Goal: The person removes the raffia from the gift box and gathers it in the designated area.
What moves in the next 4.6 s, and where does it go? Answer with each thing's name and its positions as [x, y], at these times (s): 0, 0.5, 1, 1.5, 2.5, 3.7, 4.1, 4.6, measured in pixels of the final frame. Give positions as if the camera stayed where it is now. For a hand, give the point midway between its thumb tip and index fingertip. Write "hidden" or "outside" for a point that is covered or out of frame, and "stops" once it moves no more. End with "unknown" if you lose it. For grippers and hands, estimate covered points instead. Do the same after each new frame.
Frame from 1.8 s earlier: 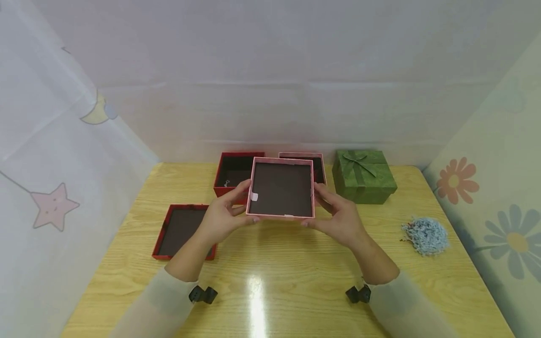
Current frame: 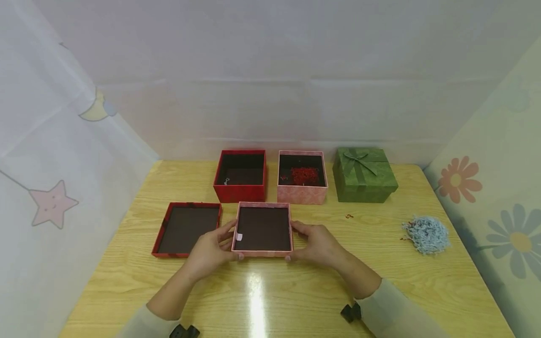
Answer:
left hand: [234, 238] [232, 242] [232, 239] [238, 227] [258, 197] [274, 180] stops
right hand: [281, 240] [280, 241] [282, 239] [287, 226] [301, 193] [299, 167] [295, 167] [289, 170]

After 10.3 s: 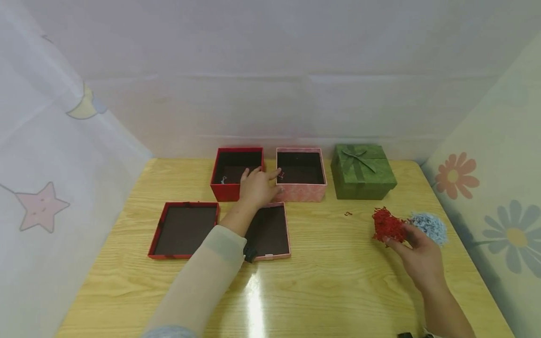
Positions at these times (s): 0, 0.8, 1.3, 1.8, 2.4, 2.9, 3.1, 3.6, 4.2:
red raffia bunch: [389, 226] [423, 244] [433, 256] [433, 257] [424, 257] stops
left hand: [275, 178] [275, 178] [275, 178] [275, 177] [279, 174] [286, 173] [291, 173] [304, 172] [327, 174]
right hand: [385, 230] [421, 249] [433, 257] [430, 257] [432, 248] [428, 231] [418, 221] [408, 202] [391, 184]

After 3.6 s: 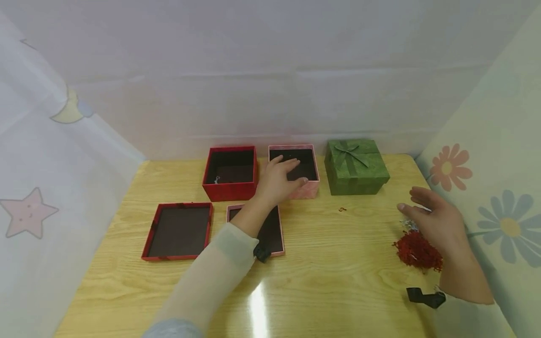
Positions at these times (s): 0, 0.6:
left hand: [295, 170] [319, 170]
right hand: [400, 196] [383, 178]

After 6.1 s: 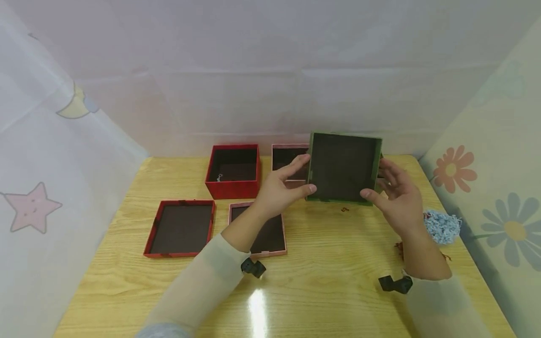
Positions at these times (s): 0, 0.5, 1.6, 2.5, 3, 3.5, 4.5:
green box lid with bow: [344, 168] [338, 180] [326, 209] [324, 224] stops
left hand: [305, 172] [301, 188] [294, 217] [299, 228] [301, 228] [300, 224] [305, 208]
right hand: [366, 177] [357, 192] [343, 219] [337, 229] [337, 232] [338, 231] [347, 218]

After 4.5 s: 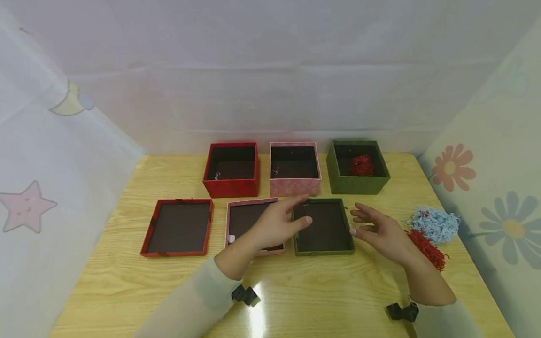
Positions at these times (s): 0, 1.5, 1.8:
left hand: [303, 207] [328, 170] [332, 168]
right hand: [346, 216] [360, 185] [362, 171]

